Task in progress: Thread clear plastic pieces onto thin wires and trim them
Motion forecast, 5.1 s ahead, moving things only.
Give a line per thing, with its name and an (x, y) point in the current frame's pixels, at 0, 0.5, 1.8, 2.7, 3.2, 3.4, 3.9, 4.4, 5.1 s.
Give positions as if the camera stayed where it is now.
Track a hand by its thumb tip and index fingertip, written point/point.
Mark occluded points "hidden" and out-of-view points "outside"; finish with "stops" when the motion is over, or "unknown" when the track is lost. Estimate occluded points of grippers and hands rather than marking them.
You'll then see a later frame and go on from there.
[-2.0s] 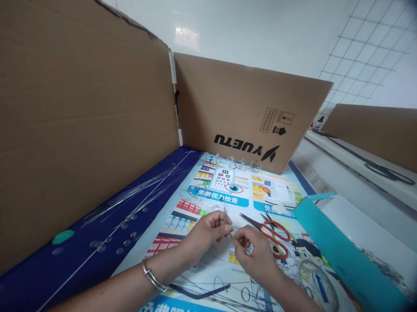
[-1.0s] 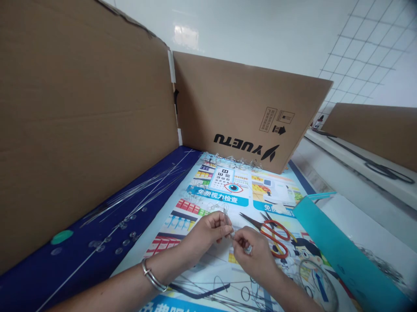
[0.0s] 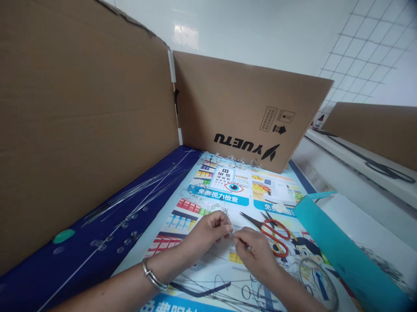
thin wire bundle with clear plastic pieces: (228, 223) (228, 224) (225, 215) stops
red-handled scissors: (267, 230) (267, 230) (267, 230) (271, 198) stops
yellow-handled pliers: (272, 222) (272, 222) (272, 222) (272, 222) (272, 222) (275, 225) (275, 225) (281, 220) (256, 228)
left hand: (233, 227)/(230, 229) (233, 227)/(230, 228) (231, 220)/(227, 225) stops
right hand: (240, 241)/(236, 248) (240, 241)/(239, 249) (285, 227)/(279, 226) (278, 196)/(279, 195) (279, 207)/(279, 208) (277, 235)/(276, 222) (280, 234)/(276, 223) (278, 222)/(276, 215) (251, 228)/(248, 237)

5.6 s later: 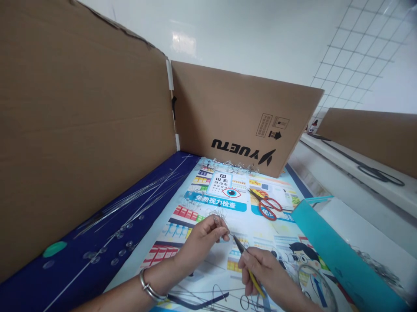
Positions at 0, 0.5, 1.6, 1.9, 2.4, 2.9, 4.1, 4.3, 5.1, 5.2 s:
yellow-handled pliers: (246, 256) (246, 257) (246, 258) (247, 256) (246, 255) (246, 257) (246, 262) (246, 263) (244, 266) (244, 266)
left hand: (226, 228)/(225, 231) (225, 230)/(229, 233) (228, 235)/(232, 238) (227, 234)/(231, 238) (226, 230)/(228, 235) (226, 230)/(230, 235) (227, 233)/(226, 235) stops
right hand: (243, 252)/(241, 270) (243, 253)/(243, 272) (244, 254)/(243, 273) (244, 254)/(249, 274) (244, 254)/(247, 275) (243, 256)/(247, 276) (244, 262)/(243, 280) (244, 263)/(243, 282) stops

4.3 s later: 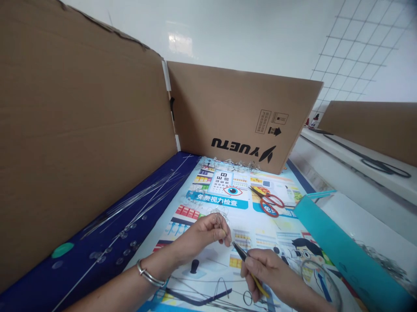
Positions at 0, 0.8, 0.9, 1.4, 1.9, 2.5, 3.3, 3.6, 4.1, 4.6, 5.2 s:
yellow-handled pliers: (246, 259) (245, 262) (245, 263) (246, 254) (248, 257) (246, 262) (247, 255) (251, 249) (246, 257) (246, 257) (252, 249)
left hand: (227, 232)/(227, 234) (227, 232)/(227, 235) (227, 233)/(227, 235) (226, 230)/(227, 236) (227, 230)/(227, 236) (228, 236)/(228, 240) (226, 232)/(228, 238) (226, 232)/(229, 238) (229, 234)/(229, 237) (231, 231)/(227, 233) (228, 225)/(223, 227)
right hand: (245, 259)/(245, 278) (243, 262)/(243, 280) (244, 262)/(243, 280) (246, 251)/(246, 269) (247, 259)/(249, 277) (244, 263)/(247, 283) (245, 255)/(249, 273) (249, 251)/(250, 268) (245, 261)/(247, 276) (244, 259)/(248, 274) (249, 252)/(253, 258)

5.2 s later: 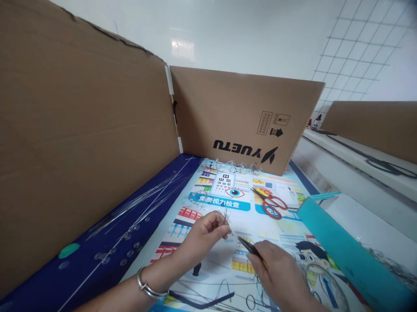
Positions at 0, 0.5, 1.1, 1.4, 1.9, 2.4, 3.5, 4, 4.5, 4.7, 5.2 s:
left hand: (230, 227)/(225, 229) (231, 233)/(225, 238) (230, 233)/(225, 238) (230, 234)/(225, 239) (231, 236)/(227, 241) (231, 236)/(229, 241) (229, 231)/(230, 236) (231, 235)/(232, 240) (228, 238)/(231, 242) (230, 233)/(230, 237) (230, 230)/(228, 232)
right hand: (252, 255)/(256, 261) (253, 253)/(256, 250) (251, 254)/(254, 250) (252, 255)/(254, 249) (251, 256)/(254, 252) (251, 258)/(254, 255) (249, 256)/(257, 269) (248, 255)/(259, 269) (247, 253)/(252, 273) (249, 254)/(254, 266) (251, 255)/(254, 258)

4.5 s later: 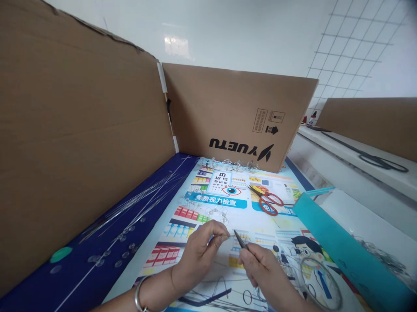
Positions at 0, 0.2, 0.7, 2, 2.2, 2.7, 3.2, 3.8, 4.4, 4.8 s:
yellow-handled pliers: (246, 249) (249, 249) (249, 249) (250, 245) (251, 244) (249, 246) (248, 247) (248, 252) (243, 265) (244, 269)
left hand: (223, 235)/(226, 240) (226, 230)/(226, 235) (226, 227)/(224, 230) (226, 224)/(221, 226) (228, 226)/(221, 228) (228, 230)/(223, 232) (227, 232)/(224, 234) (226, 239)/(231, 243) (223, 233)/(218, 231) (222, 235)/(218, 232)
right hand: (243, 249)/(248, 268) (245, 251)/(250, 262) (247, 251)/(251, 254) (249, 248)/(252, 249) (249, 246)/(253, 244) (247, 248)/(251, 242) (247, 252)/(251, 249) (248, 257)/(251, 257) (242, 262)/(240, 289) (243, 264)/(241, 293)

